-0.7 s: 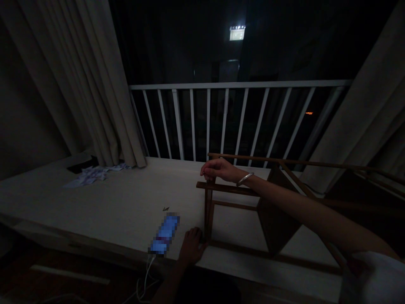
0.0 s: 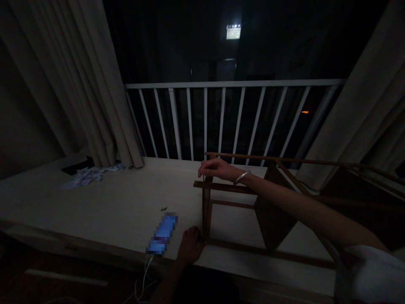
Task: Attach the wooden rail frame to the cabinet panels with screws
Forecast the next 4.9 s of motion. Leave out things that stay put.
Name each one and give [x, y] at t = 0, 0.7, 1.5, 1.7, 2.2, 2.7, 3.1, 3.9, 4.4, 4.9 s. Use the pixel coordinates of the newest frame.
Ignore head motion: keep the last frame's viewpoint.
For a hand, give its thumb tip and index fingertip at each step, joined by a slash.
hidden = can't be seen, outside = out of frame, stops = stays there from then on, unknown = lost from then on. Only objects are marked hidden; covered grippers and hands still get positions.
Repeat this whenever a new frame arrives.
right hand: [204, 173]/[200, 177] [202, 176]/[203, 175] [203, 171]/[203, 174] [204, 171]/[202, 174] [205, 169]/[203, 175] [204, 168]/[203, 173] [204, 168]/[204, 173] [203, 169]/[204, 167] stops

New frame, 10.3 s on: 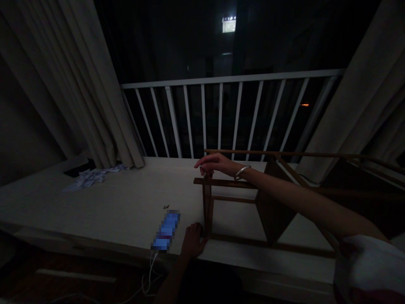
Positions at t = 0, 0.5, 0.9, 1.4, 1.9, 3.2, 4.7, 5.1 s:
right hand: [205, 168]/[197, 168] [205, 169]/[196, 168] [204, 170]/[201, 167] [203, 169]/[206, 167] [205, 168]/[208, 176] [205, 167]/[205, 177] [203, 171]/[210, 176] [200, 170]/[206, 177]

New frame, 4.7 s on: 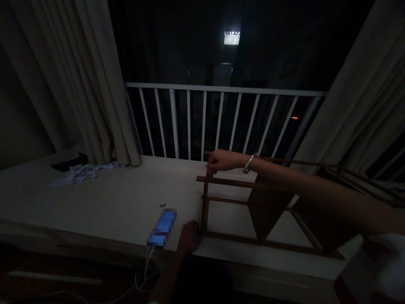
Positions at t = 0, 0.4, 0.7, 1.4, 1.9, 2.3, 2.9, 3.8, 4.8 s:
right hand: [209, 168]/[215, 173] [207, 168]/[211, 174] [203, 168]/[205, 176] [207, 169]/[208, 169] [208, 167]/[207, 169] [207, 166]/[207, 169] [205, 167]/[208, 169] [204, 166]/[203, 166] [205, 166]/[204, 171]

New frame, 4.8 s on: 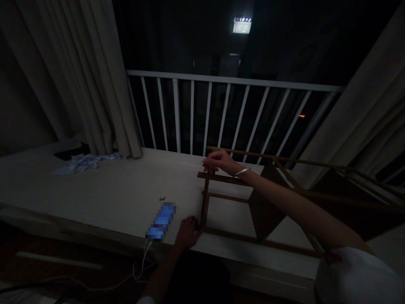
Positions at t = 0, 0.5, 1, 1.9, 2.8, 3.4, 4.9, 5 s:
small metal hex key: [207, 166] [207, 166] [206, 166] [204, 161] [209, 155] [208, 165] [209, 169] [208, 169]
right hand: [206, 162]/[205, 166] [205, 162]/[209, 169] [206, 163]/[206, 170] [209, 157]/[209, 165] [213, 156]/[208, 158] [212, 164]/[209, 165] [212, 170]/[212, 171] [211, 170]/[212, 171]

